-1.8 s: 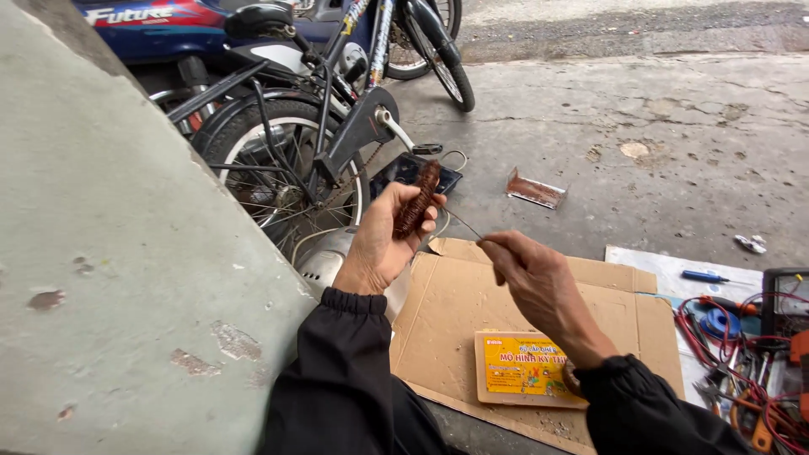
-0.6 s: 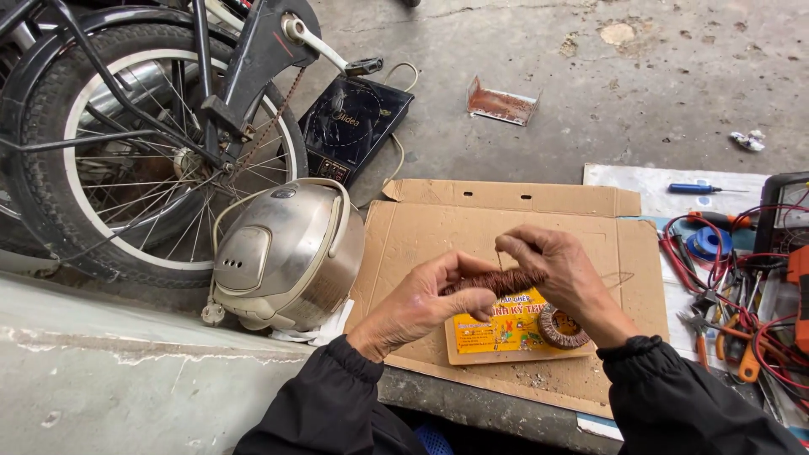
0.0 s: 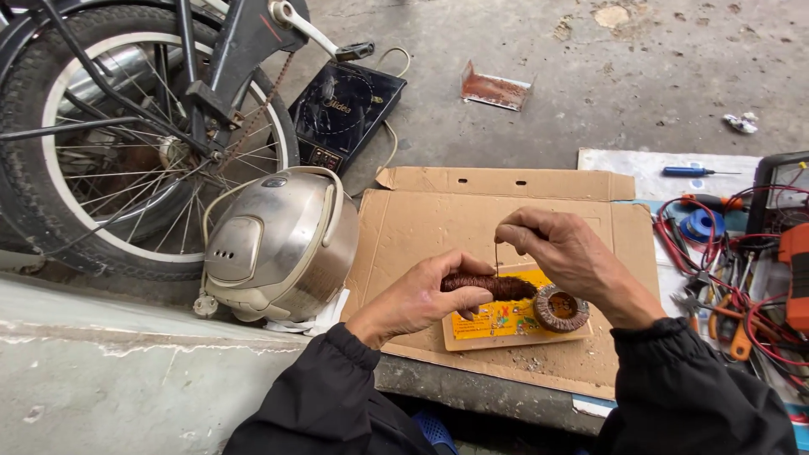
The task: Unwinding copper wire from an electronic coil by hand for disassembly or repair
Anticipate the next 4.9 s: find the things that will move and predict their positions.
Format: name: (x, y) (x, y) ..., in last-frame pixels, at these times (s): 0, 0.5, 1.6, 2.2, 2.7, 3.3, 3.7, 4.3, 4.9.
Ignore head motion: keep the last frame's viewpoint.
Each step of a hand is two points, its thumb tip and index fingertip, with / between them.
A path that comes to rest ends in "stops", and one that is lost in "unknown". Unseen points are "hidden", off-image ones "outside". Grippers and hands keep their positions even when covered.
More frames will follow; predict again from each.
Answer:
elongated bundle of copper wire: (490, 287) (467, 248) (493, 298) (506, 267) (549, 273) (593, 298) (578, 299) (549, 295) (532, 293)
ring-shaped copper coil: (561, 307) (561, 307) (561, 307) (561, 307) (561, 307) (562, 305) (559, 302) (547, 291) (555, 294)
left hand: (486, 296)/(487, 271) (470, 256)/(465, 236) (488, 306)/(490, 291) (509, 274)/(500, 261) (534, 288)/(540, 266) (572, 333)/(552, 273) (543, 316)/(552, 274) (507, 290)/(506, 275) (539, 286)/(524, 285)
right hand: (504, 230)/(500, 244) (506, 263)/(503, 284) (510, 287)/(498, 285) (526, 288)/(516, 283) (552, 270)/(553, 270) (602, 297)/(609, 300) (579, 292)/(593, 295) (572, 283)/(580, 293) (572, 289)/(573, 296)

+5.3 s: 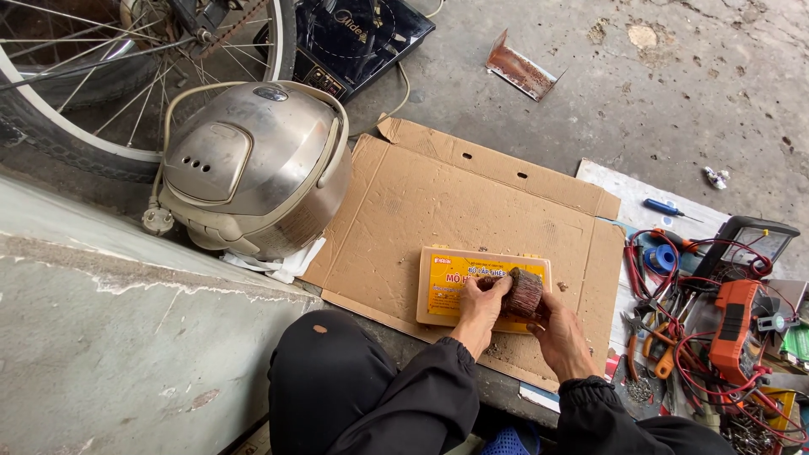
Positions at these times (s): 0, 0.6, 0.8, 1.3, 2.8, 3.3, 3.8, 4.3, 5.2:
elongated bundle of copper wire: (498, 287) (470, 264) (473, 263) (501, 288) (450, 288) (433, 273) (432, 272) (440, 269) (509, 336)
left hand: (512, 276)/(490, 278) (458, 269)/(457, 267) (460, 264)/(453, 259) (524, 306)/(507, 253) (442, 262)/(452, 268) (419, 245)/(441, 242) (418, 257)/(437, 254) (436, 259)/(430, 250) (499, 335)/(511, 316)
right hand: (543, 287)/(536, 296) (534, 289)/(540, 261) (494, 281)/(521, 230) (520, 302)/(518, 238) (527, 282)/(519, 260) (529, 314)/(513, 295) (542, 307)/(524, 293) (541, 310)/(522, 299) (535, 294)/(514, 286)

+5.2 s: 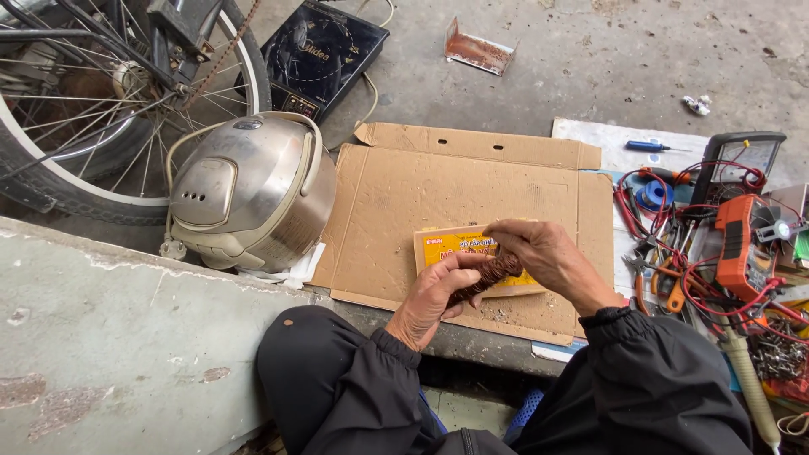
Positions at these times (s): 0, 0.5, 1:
elongated bundle of copper wire: (484, 277) (455, 244) (484, 268)
left hand: (472, 276)/(485, 260) (459, 246)/(453, 231) (483, 271)/(486, 258)
right hand: (503, 237)/(486, 236) (497, 252)/(491, 257) (494, 244)/(488, 249)

